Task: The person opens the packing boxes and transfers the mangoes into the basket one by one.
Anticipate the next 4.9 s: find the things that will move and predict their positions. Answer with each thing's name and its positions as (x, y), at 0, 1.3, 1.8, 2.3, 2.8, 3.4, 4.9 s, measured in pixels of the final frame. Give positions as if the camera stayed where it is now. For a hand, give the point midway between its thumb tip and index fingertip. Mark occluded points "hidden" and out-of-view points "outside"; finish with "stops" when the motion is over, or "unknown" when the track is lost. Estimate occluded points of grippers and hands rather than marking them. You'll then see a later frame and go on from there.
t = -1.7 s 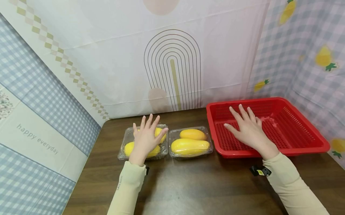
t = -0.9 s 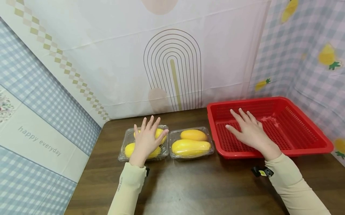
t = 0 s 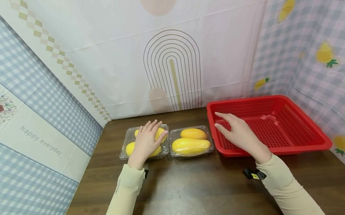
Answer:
left hand: (166, 127) (181, 137) (180, 138) (177, 140) (174, 141) (181, 142) (185, 146)
right hand: (216, 120) (200, 133) (200, 137) (196, 142) (193, 142) (200, 137) (203, 142)

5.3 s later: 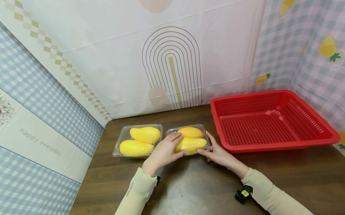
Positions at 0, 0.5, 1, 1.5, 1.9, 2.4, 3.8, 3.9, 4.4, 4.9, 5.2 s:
left hand: (186, 144) (184, 143) (185, 142) (187, 142) (192, 144) (197, 143) (200, 141) (200, 141) (198, 139) (198, 139) (191, 142)
right hand: (204, 140) (205, 141) (203, 151) stops

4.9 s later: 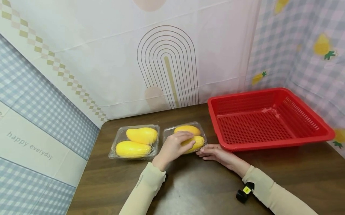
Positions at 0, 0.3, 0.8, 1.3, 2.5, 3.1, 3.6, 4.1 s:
left hand: (195, 139) (189, 142) (181, 144) (182, 143) (185, 142) (182, 142) (180, 126) (173, 113)
right hand: (200, 152) (201, 152) (201, 152) (200, 151) (191, 152) stops

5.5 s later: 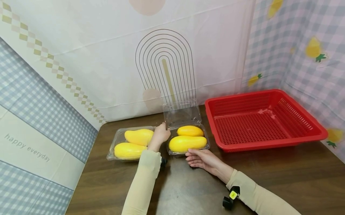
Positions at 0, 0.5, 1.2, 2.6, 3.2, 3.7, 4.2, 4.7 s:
large yellow mango: (188, 143) (188, 143) (188, 143) (182, 145) (181, 145) (180, 145) (180, 145) (178, 141)
left hand: (169, 127) (171, 134) (167, 134) stops
right hand: (188, 153) (188, 152) (188, 156) (184, 143) (180, 144) (179, 145) (179, 145) (177, 139)

